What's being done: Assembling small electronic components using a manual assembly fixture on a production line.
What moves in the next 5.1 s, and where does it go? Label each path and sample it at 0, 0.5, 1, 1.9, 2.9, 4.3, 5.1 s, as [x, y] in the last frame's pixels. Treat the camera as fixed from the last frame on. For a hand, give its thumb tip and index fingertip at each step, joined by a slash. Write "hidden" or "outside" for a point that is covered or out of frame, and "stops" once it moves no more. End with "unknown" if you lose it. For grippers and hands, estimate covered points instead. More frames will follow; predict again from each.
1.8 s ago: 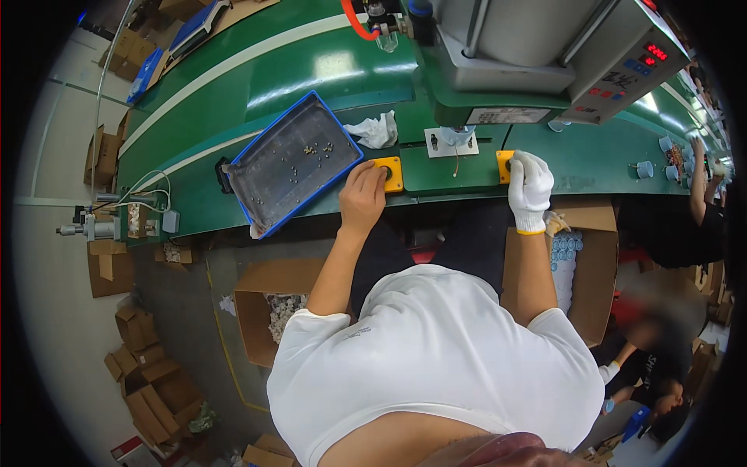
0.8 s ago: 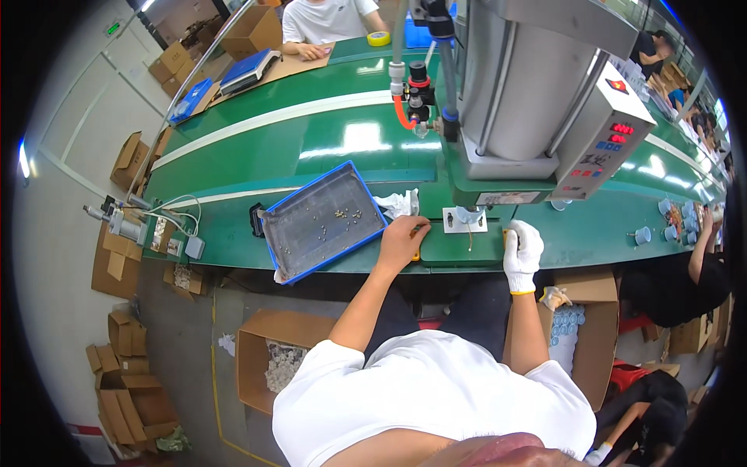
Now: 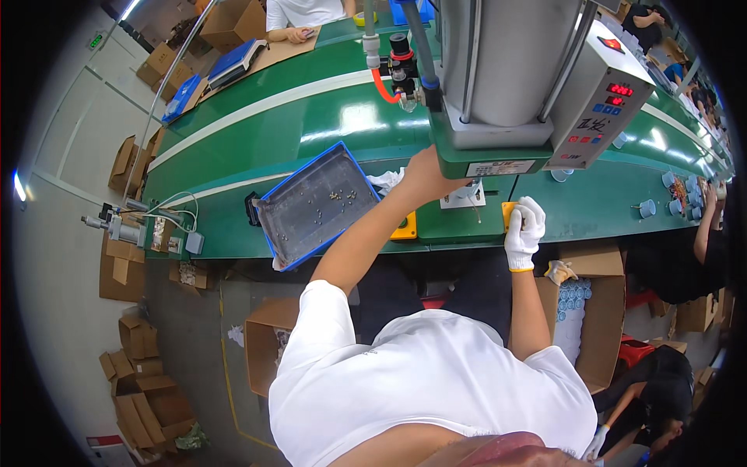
light blue plastic cup housing with wire: [463, 189] [463, 189] [463, 189] [463, 189] [561, 176] hidden hidden
light blue plastic cup housing with wire: [561, 175] [561, 175] [561, 175] [561, 175] hidden [471, 183] [465, 190]
left hand: [470, 175]/[464, 157] [469, 179]/[463, 163] [409, 226]/[402, 222] [355, 196]/[352, 195] [414, 195]/[412, 191] [416, 198]/[414, 192] [406, 218]/[404, 214]
right hand: [516, 212]/[517, 208] [517, 211]/[517, 207] [514, 214]/[517, 214] [512, 220]/[516, 209] [535, 156]/[550, 153] [456, 186]/[475, 167] [518, 208]/[518, 201]

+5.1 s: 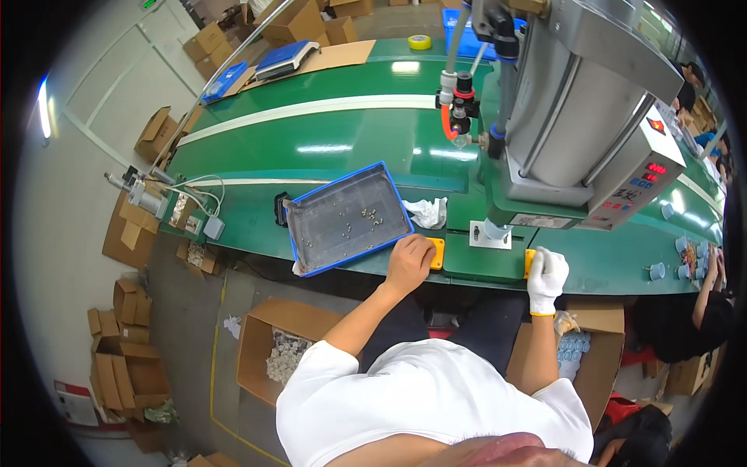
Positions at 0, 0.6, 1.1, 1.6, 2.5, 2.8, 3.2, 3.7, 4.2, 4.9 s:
left hand: [433, 248]/[431, 244] [453, 236]/[452, 231] [453, 237]/[451, 231] [499, 217]/[497, 204] [503, 223]/[503, 204] [501, 220]/[501, 202] [504, 221]/[504, 204] [433, 257]/[430, 254] [395, 228]/[394, 217] [379, 226]/[379, 216]

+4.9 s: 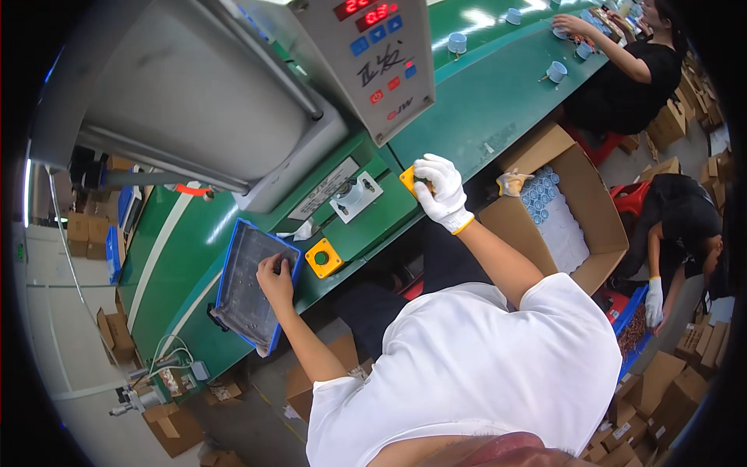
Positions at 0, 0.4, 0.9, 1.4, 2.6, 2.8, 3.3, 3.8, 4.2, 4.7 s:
light blue plastic cup housing with wire: [351, 194] [351, 194] [436, 121] [391, 70] hidden hidden hidden hidden hidden hidden
light blue plastic cup housing with wire: [557, 72] [557, 72] [557, 72] [557, 72] [328, 211] [324, 213] [328, 209] [330, 204] [332, 200] [337, 200]
left hand: [286, 263]/[279, 256] [283, 278]/[273, 271] [276, 277]/[272, 274] [267, 285]/[265, 287] [275, 269]/[271, 269] [274, 269]/[270, 269] [275, 268]/[272, 268] [276, 267]/[273, 267] [282, 267]/[279, 267] [340, 252]/[333, 253]
right hand: [420, 183]/[420, 172] [396, 197]/[397, 168] [394, 121]/[405, 104] [427, 61]/[430, 49] [334, 204]/[339, 172] [333, 207]/[340, 175] [333, 203]/[340, 174] [335, 197]/[341, 167] [348, 199]/[356, 167] [433, 162]/[425, 156]

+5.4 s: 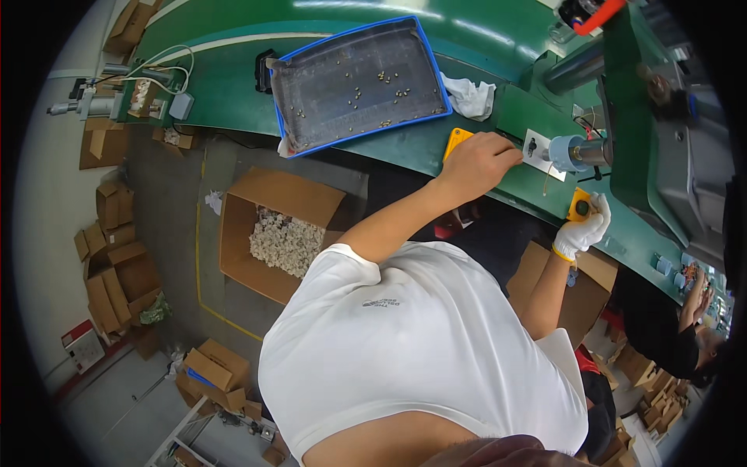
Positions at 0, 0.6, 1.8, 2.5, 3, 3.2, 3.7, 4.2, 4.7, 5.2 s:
light blue plastic cup housing with wire: [567, 153] [567, 153] [567, 153] [567, 153] [567, 153] [571, 175] [637, 218] [641, 122] hidden hidden
light blue plastic cup housing with wire: [664, 266] [664, 266] [664, 266] [664, 266] [664, 266] [664, 266] [664, 266] [664, 266] [645, 231] [564, 160]
left hand: [513, 164]/[517, 157] [522, 152]/[520, 144] [478, 160]/[467, 150] [339, 61]/[336, 57] [382, 68]/[374, 70] [457, 110]/[449, 110] [473, 125]/[464, 122] [469, 122]/[457, 120] [472, 124]/[462, 123] [482, 128]/[474, 127]
right hand: [597, 211]/[597, 195] [581, 209]/[587, 197] [581, 205]/[581, 200] [580, 207]/[583, 197] [579, 205]/[593, 195] [560, 177]/[584, 170] [629, 177]/[638, 181] [650, 147]/[659, 149] [641, 223]/[653, 226] [540, 149]/[565, 143]

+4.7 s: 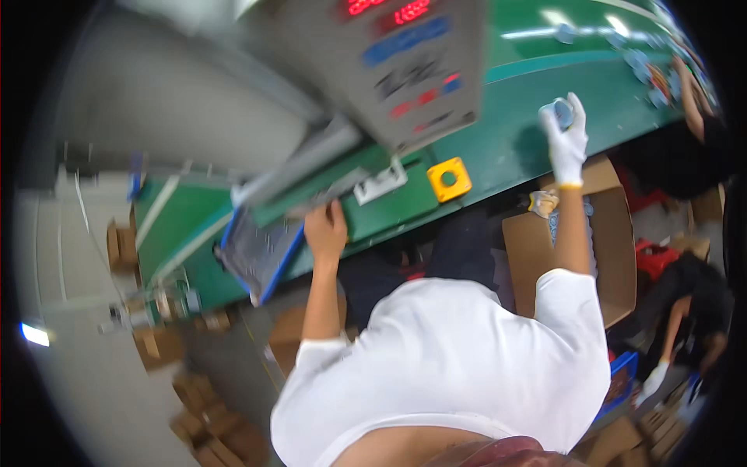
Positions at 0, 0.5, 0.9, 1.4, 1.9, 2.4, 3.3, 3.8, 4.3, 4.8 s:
light blue plastic cup housing with wire: [558, 113] [376, 174] [374, 175] [366, 182] stops
left hand: [337, 201]/[333, 205] [341, 199]/[337, 202] [343, 198]/[339, 203] [340, 223]/[337, 221] [338, 233]/[335, 226] [354, 201]/[352, 198] [357, 185]/[351, 175] [374, 162]/[366, 144] [347, 225]/[341, 221] [304, 212]/[297, 207]
right hand: [546, 112]/[565, 99] [360, 185]/[372, 160] [357, 184]/[372, 162] [420, 173]/[421, 157] [449, 183]/[447, 177] [463, 166]/[456, 157] [466, 159]/[462, 149] [463, 159]/[460, 150] [459, 171]/[454, 173] [471, 170]/[463, 163]

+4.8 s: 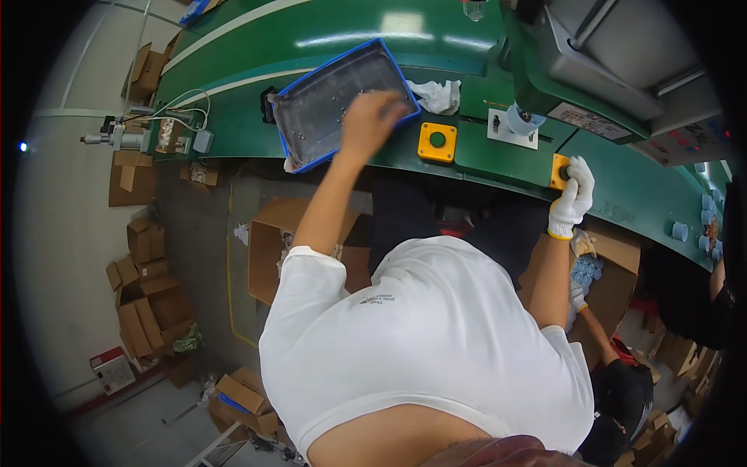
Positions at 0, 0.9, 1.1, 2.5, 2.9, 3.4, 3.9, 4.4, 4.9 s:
light blue plastic cup housing with wire: [522, 120] [522, 120] [522, 122] [601, 80] [601, 80] [601, 80] [601, 80] hidden hidden
light blue plastic cup housing with wire: [679, 231] [679, 231] [679, 231] hidden [690, 217] [699, 204] [688, 191] [655, 171] [624, 154]
left hand: [402, 109]/[397, 100] [362, 92]/[366, 94] [445, 107]/[449, 111] [461, 111]/[457, 113] [458, 111]/[453, 112] [449, 112]/[445, 114] [442, 118]/[439, 118] [471, 116]/[466, 117] [467, 120]/[464, 118]
right hand: [573, 177]/[570, 168] [556, 180]/[566, 168] [521, 137]/[554, 117] [673, 210]/[681, 205] [668, 204]/[677, 221] [682, 194]/[692, 209] [686, 185]/[688, 182] [644, 177]/[654, 179] [630, 127]/[647, 126]

